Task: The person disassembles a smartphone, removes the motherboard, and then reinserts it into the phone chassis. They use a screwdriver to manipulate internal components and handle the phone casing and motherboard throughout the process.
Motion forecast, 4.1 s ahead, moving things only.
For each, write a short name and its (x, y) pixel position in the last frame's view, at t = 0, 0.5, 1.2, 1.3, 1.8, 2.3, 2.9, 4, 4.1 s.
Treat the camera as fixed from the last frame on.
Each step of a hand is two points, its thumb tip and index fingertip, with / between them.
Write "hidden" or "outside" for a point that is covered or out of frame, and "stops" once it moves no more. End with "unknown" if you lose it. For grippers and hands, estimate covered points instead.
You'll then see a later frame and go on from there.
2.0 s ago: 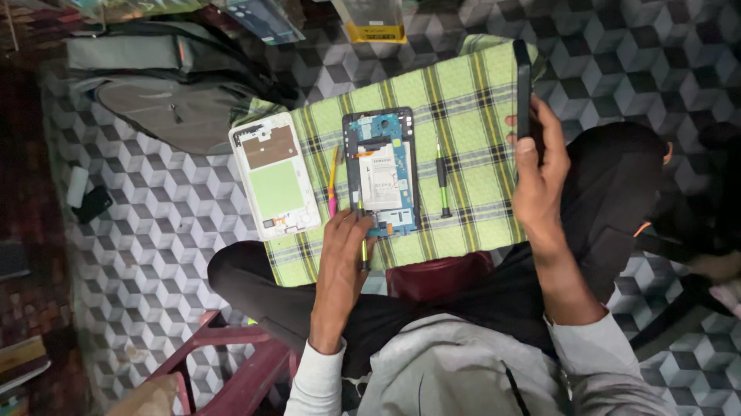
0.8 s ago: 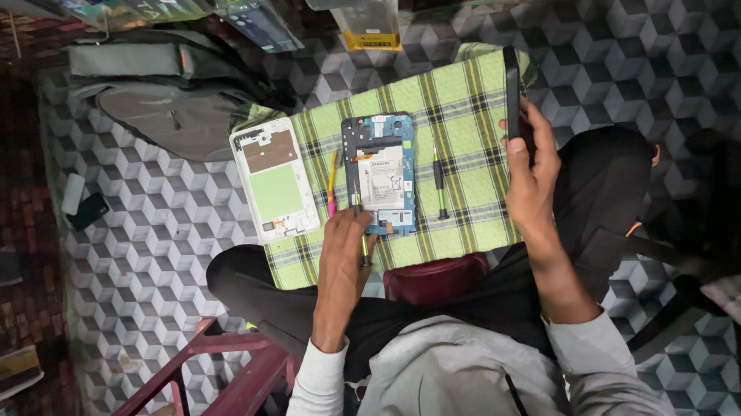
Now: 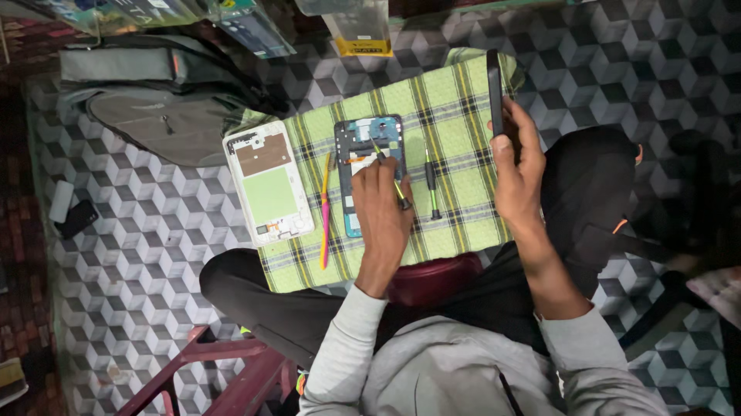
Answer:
black smartphone: (496, 104) (505, 114) (493, 104) (489, 105) (488, 130) (487, 126) (481, 115) (484, 126) (483, 127)
green and black screwdriver: (391, 177) (386, 185) (361, 241) (343, 256) (252, 329) (241, 313) (242, 313) (320, 275) (327, 277)
left hand: (405, 179)/(395, 157) (403, 188)/(393, 165) (376, 231)/(372, 221) (357, 244)/(360, 235) (253, 318)/(250, 300) (244, 307)/(237, 294) (244, 305)/(236, 292) (332, 262)/(324, 245) (337, 268)/(330, 250)
right hand: (498, 138)/(505, 102) (512, 128)/(511, 100) (470, 139)/(503, 102) (468, 142)/(499, 106) (500, 127)/(489, 116) (500, 145)/(477, 112) (480, 136)/(488, 108) (492, 131)/(483, 117) (489, 132)/(483, 115)

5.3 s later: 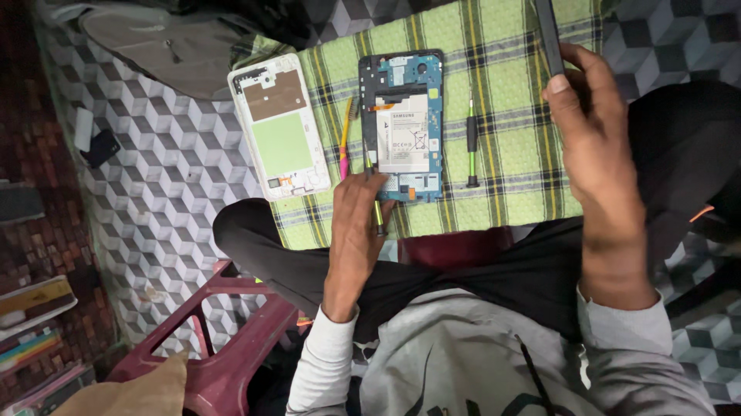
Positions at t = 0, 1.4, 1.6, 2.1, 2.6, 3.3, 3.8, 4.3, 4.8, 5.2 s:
green and black screwdriver: (375, 201) (429, 120) (394, 143) (337, 144) (362, 159) (445, 151) (324, 155) (374, 182) (411, 232) (391, 258)
blue motherboard: (434, 127) (430, 101) (411, 108) (375, 114) (458, 147) (456, 130) (359, 105) (413, 127) (438, 141) (440, 132)
left hand: (389, 205)/(382, 174) (430, 132)/(431, 91) (408, 142)/(391, 104) (365, 141)/(337, 106) (381, 137)/(375, 128) (462, 144)/(459, 118) (376, 128)/(328, 105) (407, 155)/(367, 157) (432, 212)/(410, 195) (400, 243)/(402, 234)

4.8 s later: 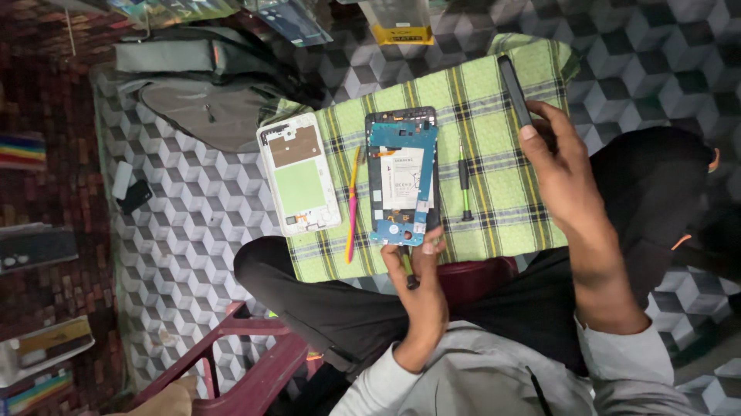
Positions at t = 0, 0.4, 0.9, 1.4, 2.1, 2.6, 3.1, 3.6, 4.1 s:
black smartphone: (518, 104) (514, 103) (520, 117) (529, 118) (538, 117) (538, 117) (538, 117) (533, 120) (549, 128)
green and black screwdriver: (406, 261) (389, 284) (404, 227) (399, 237) (385, 243) (416, 237) (421, 235) (352, 246) (352, 246)
left hand: (424, 243)/(405, 229) (396, 270)/(398, 262) (430, 241)/(416, 214) (418, 234)/(406, 212) (401, 237)/(394, 222) (434, 233)/(437, 223) (444, 235)/(440, 221) (356, 238)/(361, 217) (356, 239)/(361, 219)
right hand: (522, 131)/(525, 105) (519, 133)/(522, 107) (522, 133)/(524, 108) (539, 125)/(530, 108) (557, 115)/(536, 106) (558, 115)/(538, 106) (558, 115)/(540, 105) (544, 126)/(531, 106) (586, 106)/(530, 110)

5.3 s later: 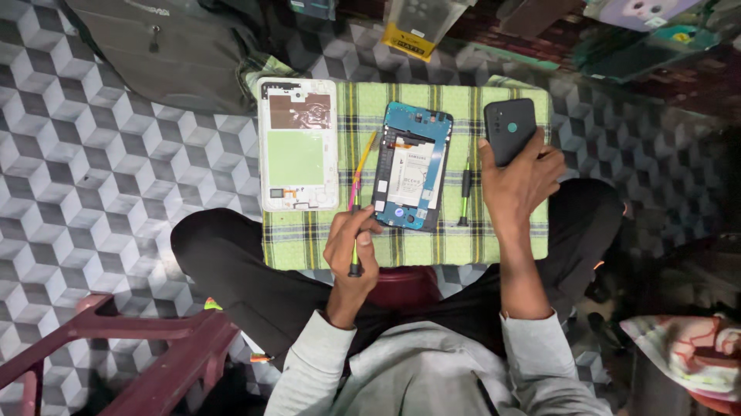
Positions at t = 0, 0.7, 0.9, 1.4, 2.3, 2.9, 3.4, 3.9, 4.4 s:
green and black screwdriver: (355, 238) (387, 231) (387, 233) (397, 233) (378, 222) (278, 119) (272, 133) (345, 150) (335, 124)
blue motherboard: (434, 168) (434, 168) (434, 168) (434, 168) (434, 168) (437, 156) (462, 127) (500, 94) (488, 101)
left hand: (367, 229)/(370, 205) (397, 237)/(399, 202) (395, 236)/(403, 206) (408, 235)/(416, 211) (397, 215)/(400, 192) (294, 105)/(291, 83) (296, 114)/(286, 94) (358, 155)/(354, 128) (351, 126)/(343, 109)
right hand: (481, 145)/(544, 128) (454, 208)/(461, 189) (468, 201)/(471, 185) (460, 202)/(467, 189) (455, 208)/(451, 180) (427, 225)/(417, 195) (494, 206)/(480, 160) (459, 168)/(480, 134) (448, 185)/(460, 152)

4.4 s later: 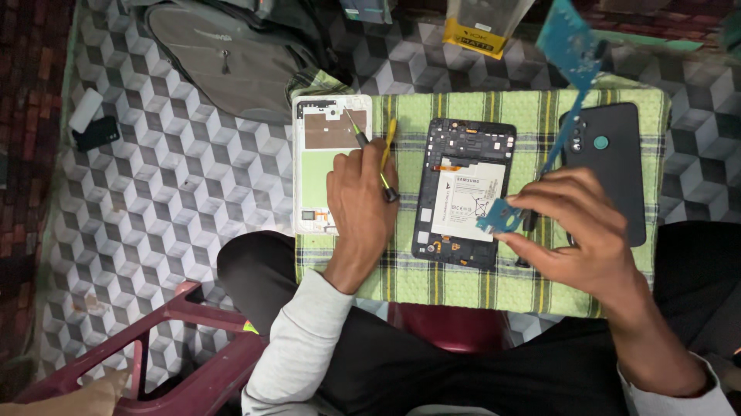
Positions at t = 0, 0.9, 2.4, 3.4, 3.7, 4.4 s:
green and black screwdriver: (372, 158) (351, 170) (384, 204) (394, 215) (418, 226) (419, 224)
blue motherboard: (562, 136) (537, 214) (529, 132) (549, 185) (559, 189) (538, 240)
left hand: (390, 161)/(381, 143) (385, 176)/(367, 136) (416, 210)/(421, 186) (430, 214)/(428, 198) (452, 229)/(449, 215) (455, 237)/(453, 222)
right hand: (499, 238)/(515, 201) (645, 179)/(612, 172) (515, 203)/(521, 160) (483, 236)/(504, 204) (479, 228)/(503, 214) (480, 237)/(506, 237)

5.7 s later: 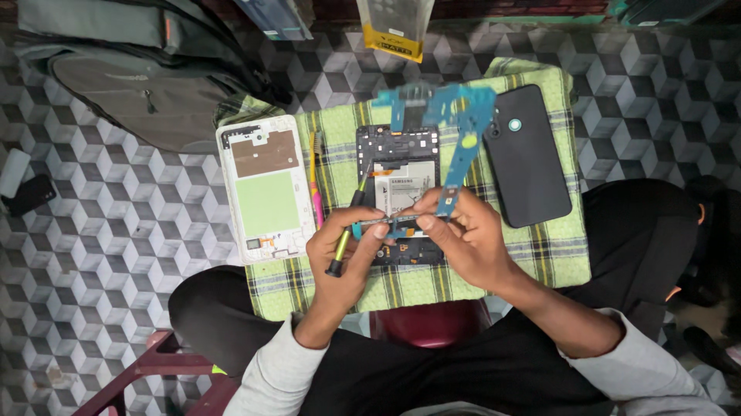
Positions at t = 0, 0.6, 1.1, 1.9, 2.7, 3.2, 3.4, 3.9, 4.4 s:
green and black screwdriver: (350, 225) (361, 234) (340, 228) (259, 218) (260, 219) (256, 220) (252, 221) (247, 221) (246, 223)
blue motherboard: (459, 168) (474, 168) (444, 159) (308, 108) (309, 109) (303, 110) (298, 109) (298, 116) (298, 118)
left hand: (382, 229)/(379, 215) (391, 232)/(391, 222) (370, 224)/(368, 213) (283, 202)/(279, 196) (283, 202)/(279, 198) (279, 205)/(275, 198) (276, 205)/(271, 198) stops
right hand: (425, 221)/(418, 208) (416, 225)/(426, 190) (415, 221)/(404, 209) (484, 156)/(552, 105) (488, 171)/(551, 124) (487, 167)/(554, 124) (492, 161)/(554, 123) (503, 160)/(559, 126) (502, 158)/(557, 126)

